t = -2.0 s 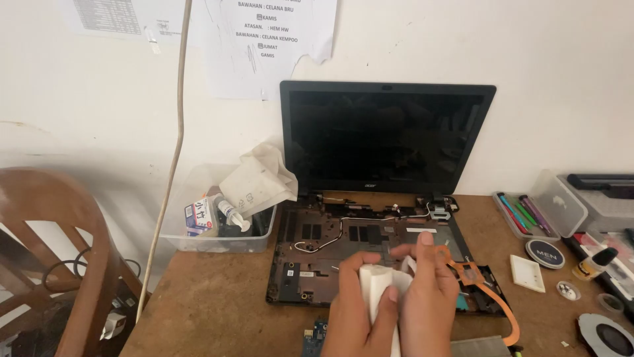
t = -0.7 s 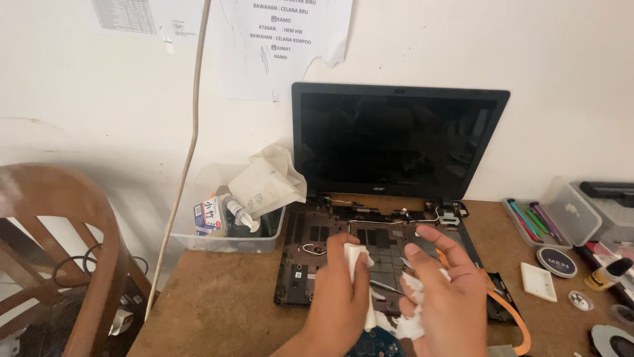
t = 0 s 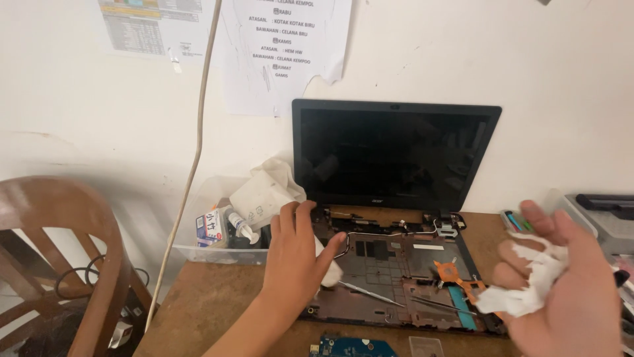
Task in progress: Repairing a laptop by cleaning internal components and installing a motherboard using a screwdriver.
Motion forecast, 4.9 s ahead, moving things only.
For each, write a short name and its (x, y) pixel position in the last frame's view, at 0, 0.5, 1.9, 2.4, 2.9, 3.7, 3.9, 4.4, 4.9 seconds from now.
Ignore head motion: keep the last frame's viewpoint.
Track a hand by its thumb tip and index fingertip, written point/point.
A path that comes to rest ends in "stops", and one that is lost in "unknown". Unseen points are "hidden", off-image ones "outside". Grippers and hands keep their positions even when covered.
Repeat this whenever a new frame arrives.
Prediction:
folded white tissue roll: (328, 268) (331, 236) stops
crumpled white tissue piece: (525, 283) (433, 275) (412, 266) (396, 277) (391, 277) (410, 271) (407, 277) (391, 254) (406, 271)
left hand: (340, 234)/(313, 204) (356, 231)/(451, 279) (398, 269)/(403, 254) (390, 275)/(396, 263) (382, 276)/(382, 267) (396, 279)/(403, 260) (391, 281)/(400, 270) (392, 264)/(394, 261) (388, 260)/(405, 260)
right hand: (557, 211)/(524, 210) (459, 270)/(454, 229) (512, 242)/(434, 265) (490, 233)/(407, 265) (486, 225)/(395, 258) (495, 230)/(424, 272) (491, 225)/(404, 261) (487, 225)/(399, 273) (480, 224)/(400, 263)

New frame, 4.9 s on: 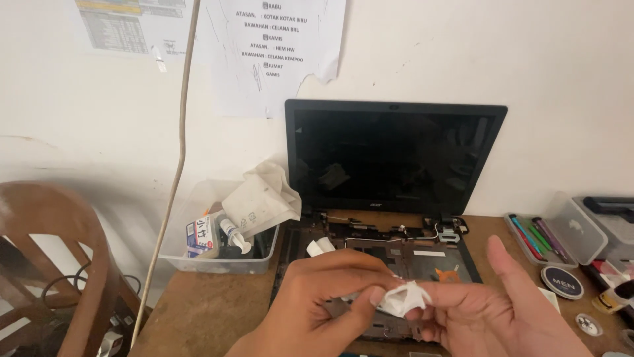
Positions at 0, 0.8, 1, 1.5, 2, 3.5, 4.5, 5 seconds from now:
crumpled white tissue piece: (401, 298) (389, 314) (381, 313) (348, 281) (404, 302) (396, 296) (323, 246) hidden
left hand: (381, 286)/(401, 284) (391, 309)/(387, 296) (384, 307)/(384, 303) (370, 288)/(356, 279) (408, 303)/(416, 285) (389, 295)/(406, 286) (327, 252)/(333, 234) (212, 215)/(238, 213)
right hand: (484, 237)/(397, 278) (461, 260)/(383, 288) (451, 260)/(375, 317) (481, 251)/(400, 281) (472, 248)/(392, 315) (467, 249)/(392, 287) (442, 291)/(437, 313) (545, 259)/(552, 292)

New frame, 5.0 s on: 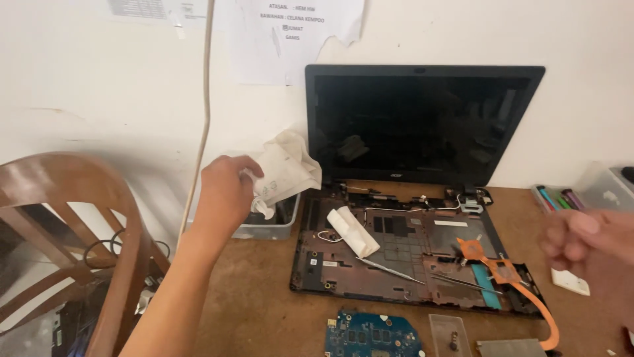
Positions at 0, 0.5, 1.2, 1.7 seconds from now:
left hand: (238, 179)/(263, 177) (262, 189)/(264, 187) (362, 328)/(351, 335) (357, 334)/(330, 339)
right hand: (576, 223)/(580, 256) (589, 308)/(563, 317) outside/(508, 332) (559, 303)/(563, 300)

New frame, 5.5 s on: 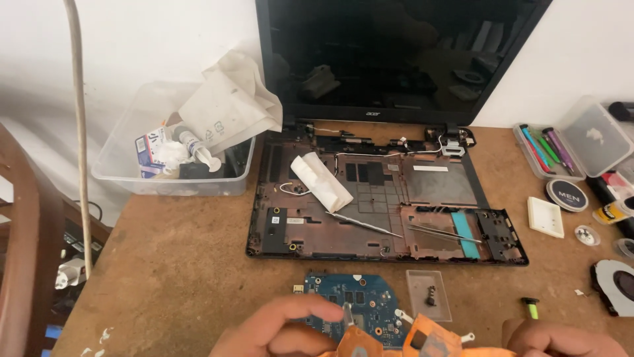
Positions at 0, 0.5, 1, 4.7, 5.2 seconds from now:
copper heatsink with heat pipe: (431, 343) (420, 347) (408, 350) outside outside
left hand: (324, 351)/(339, 310) (331, 340)/(355, 342) (332, 335)/(332, 342) (328, 314)/(311, 304) (324, 314)/(309, 305)

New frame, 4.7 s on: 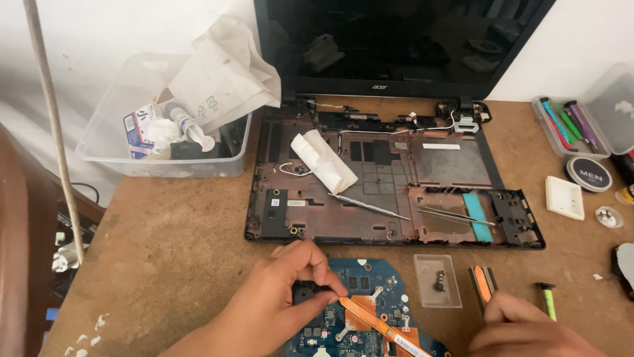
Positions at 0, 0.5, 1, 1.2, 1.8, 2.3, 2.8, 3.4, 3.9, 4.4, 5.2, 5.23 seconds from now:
copper heatsink with heat pipe: (406, 341) (404, 343) (404, 343) (403, 343) (403, 344) (403, 343) (404, 342) (406, 345) (407, 346) (408, 347) (485, 315) (485, 314)
green screwdriver: (549, 302) (549, 302) (549, 302) (549, 302) (549, 302) (549, 302) (549, 302) (549, 302) (549, 302) (549, 302) (564, 324) (566, 322)
left hand: (334, 295)/(315, 285) (330, 294)/(314, 286) (327, 295)/(313, 286) (328, 295)/(312, 286) (331, 295)/(314, 283) (331, 294)/(314, 281) (328, 296)/(313, 283) (358, 337)/(367, 322) (358, 327)/(373, 320) (355, 328)/(370, 321) (351, 309)/(358, 296) (355, 312)/(358, 295)

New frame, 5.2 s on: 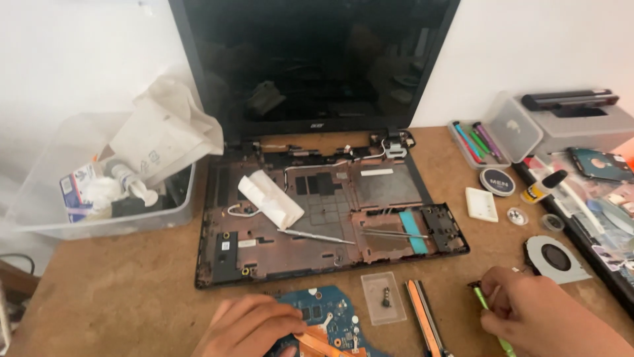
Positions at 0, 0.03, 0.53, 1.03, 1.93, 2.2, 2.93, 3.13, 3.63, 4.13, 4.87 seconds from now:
green screwdriver: (492, 317) (493, 316) (410, 275) (397, 285) (419, 298) (423, 304) (418, 310) (412, 306) (406, 298) (405, 295) (424, 297)
small screw: hidden hidden hidden hidden hidden hidden hidden hidden (363, 288) (362, 275) (378, 268)
left hand: (298, 339)/(307, 325) (301, 342)/(308, 324) (365, 317)/(358, 306) (378, 317)/(368, 310) (393, 299)/(382, 292) (398, 293)/(386, 297) (396, 295)/(393, 300) (395, 302)/(395, 297) (373, 291)/(376, 285) (363, 275)/(367, 271) (378, 270)/(389, 266)
right hand: (494, 319)/(486, 305) (495, 312)/(485, 296) (395, 287)/(421, 293) (396, 300)/(402, 296) (400, 301)/(393, 292) (396, 296)/(395, 295) (400, 314)/(399, 301) (393, 307)/(402, 310) (405, 308)/(397, 295) (400, 303)/(393, 293) (397, 304)/(386, 283)

